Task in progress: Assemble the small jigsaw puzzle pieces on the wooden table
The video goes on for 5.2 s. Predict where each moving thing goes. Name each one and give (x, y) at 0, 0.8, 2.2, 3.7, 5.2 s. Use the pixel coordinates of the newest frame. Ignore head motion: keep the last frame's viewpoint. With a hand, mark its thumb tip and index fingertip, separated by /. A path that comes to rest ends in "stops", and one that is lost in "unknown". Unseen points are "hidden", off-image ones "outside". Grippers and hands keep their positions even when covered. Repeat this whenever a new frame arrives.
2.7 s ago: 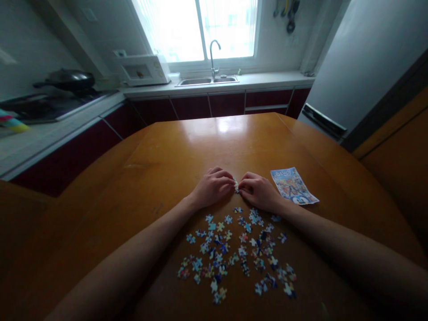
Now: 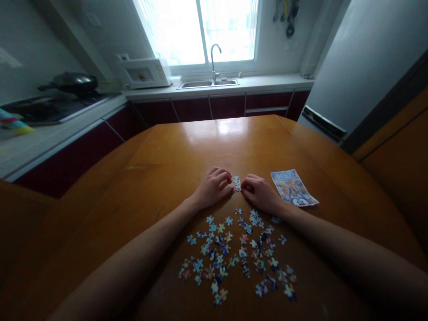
blue and purple jigsaw piece: (242, 222) (242, 222) (242, 221) (239, 190) (238, 188)
left hand: (234, 187)/(232, 185) (237, 194)/(239, 195) (242, 228)/(246, 221) (239, 190)/(237, 189) (238, 189)/(238, 189)

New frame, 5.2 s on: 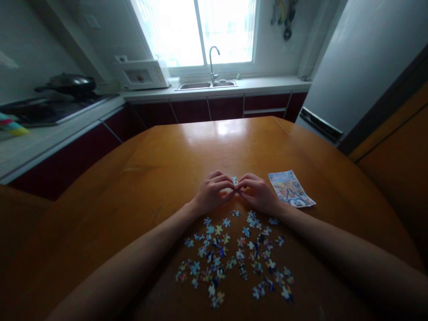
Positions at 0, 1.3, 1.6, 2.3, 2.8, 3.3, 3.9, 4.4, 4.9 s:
right hand: (239, 192)/(236, 192) (239, 193)/(238, 198) (239, 194)/(237, 196) (240, 195)/(237, 196) (239, 193)/(237, 196) (239, 194)/(240, 196) (241, 194)/(241, 196) (242, 194)/(237, 197) (250, 185)/(241, 188)

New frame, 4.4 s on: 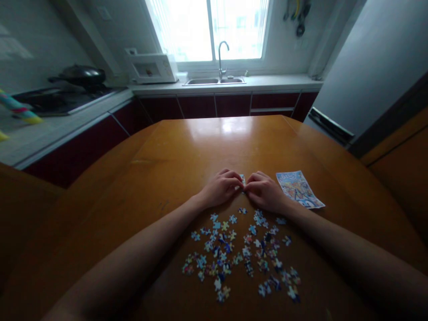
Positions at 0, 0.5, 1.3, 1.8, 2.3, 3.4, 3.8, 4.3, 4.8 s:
left hand: (239, 187)/(244, 190) (235, 187)/(245, 188) (239, 182)/(244, 176) (243, 188)/(245, 179) (242, 187)/(244, 178) (238, 187)/(247, 191) stops
right hand: (249, 192)/(244, 194) (257, 183)/(248, 186) (252, 185)/(248, 185) (244, 190)/(245, 189) (244, 190)/(243, 189) (244, 190)/(244, 189) (246, 189)/(244, 189) stops

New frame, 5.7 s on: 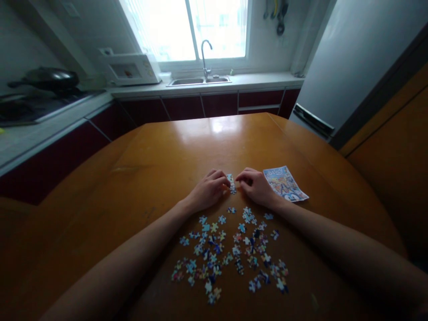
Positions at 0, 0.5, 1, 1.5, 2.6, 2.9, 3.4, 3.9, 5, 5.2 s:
multicolored jigsaw piece: (284, 271) (284, 271) (284, 271) (283, 270) (238, 188) (237, 188) (236, 191) (236, 193) stops
left hand: (222, 187)/(231, 189) (231, 198)/(239, 200) (268, 268)/(268, 264) (273, 265)/(267, 262) (236, 194)/(237, 189) (235, 193)/(235, 191) (234, 194)/(234, 192) (234, 195)/(235, 196) (229, 189)/(235, 194) (227, 189)/(236, 192)
right hand: (241, 182)/(236, 183) (246, 186)/(241, 188) (289, 269)/(285, 272) (292, 270)/(291, 276) (237, 190)/(237, 184) (239, 190)/(238, 189) (239, 194)/(238, 197) stops

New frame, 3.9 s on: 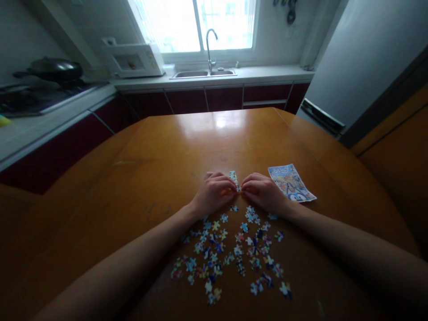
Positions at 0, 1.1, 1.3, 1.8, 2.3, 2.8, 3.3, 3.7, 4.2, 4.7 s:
left hand: (237, 193)/(238, 193) (232, 187)/(238, 191) (230, 187)/(239, 189) (230, 188)/(237, 195) (230, 190)/(239, 197) (230, 190)/(238, 197) (230, 189)/(239, 195) (230, 189)/(238, 195) (232, 184)/(235, 184) (239, 194)/(234, 171)

